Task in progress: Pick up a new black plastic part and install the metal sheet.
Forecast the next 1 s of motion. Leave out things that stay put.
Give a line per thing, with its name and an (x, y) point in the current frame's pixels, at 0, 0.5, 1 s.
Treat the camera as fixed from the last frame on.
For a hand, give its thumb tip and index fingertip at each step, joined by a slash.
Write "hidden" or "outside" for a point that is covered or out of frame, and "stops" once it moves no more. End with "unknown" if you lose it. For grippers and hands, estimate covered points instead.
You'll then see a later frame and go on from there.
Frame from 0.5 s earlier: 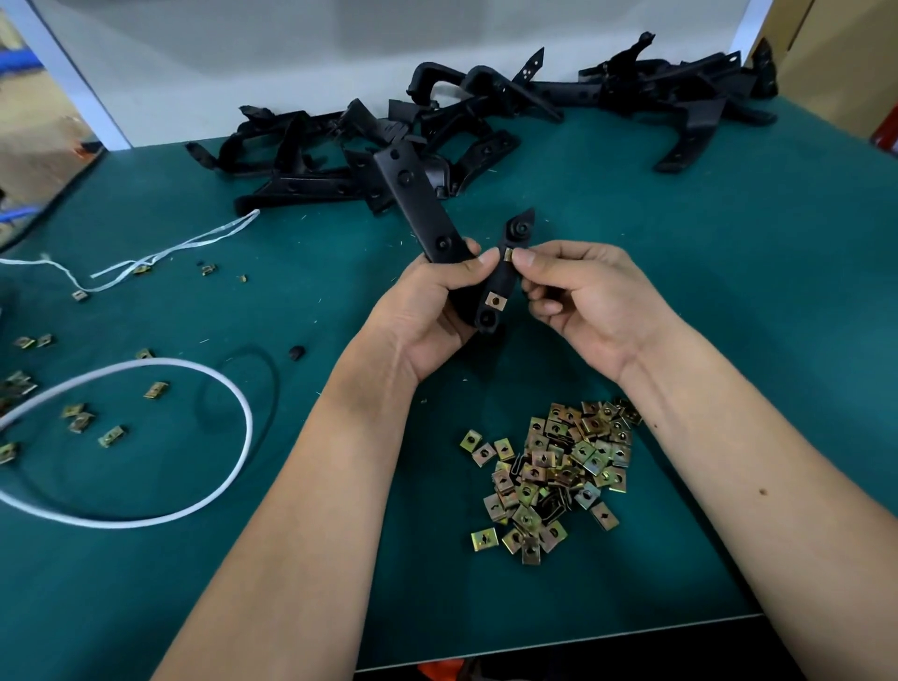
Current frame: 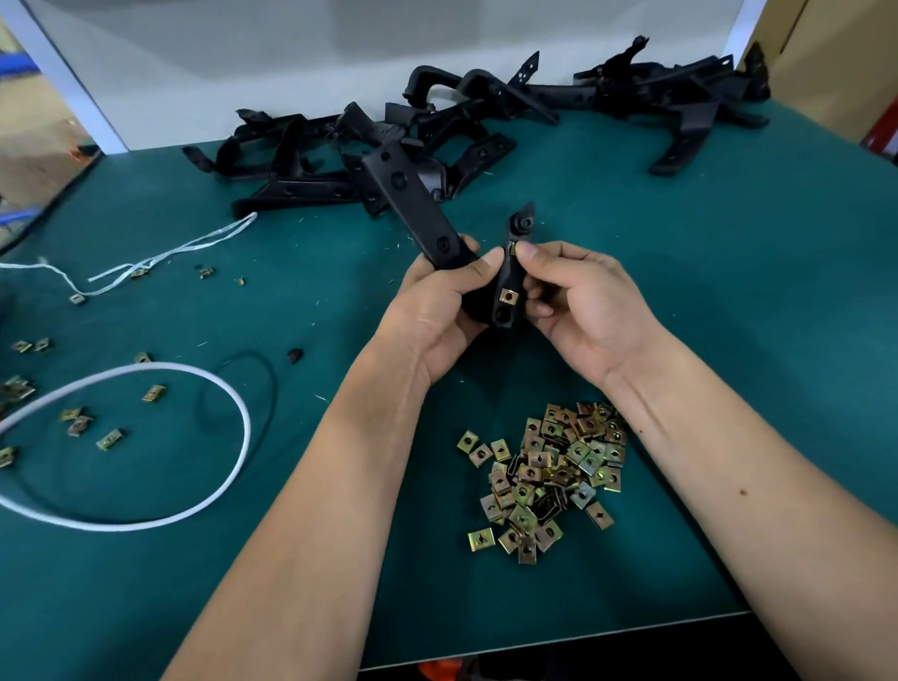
black plastic bracket: (449, 250) (431, 247) (599, 182)
small brass-colored metal clip: (512, 250) (500, 217) hidden
left hand: (503, 264)/(483, 252) (487, 240)/(464, 244) (641, 199)/(621, 185)
right hand: (517, 257)/(529, 268) (493, 254)/(490, 264) (652, 234)/(661, 278)

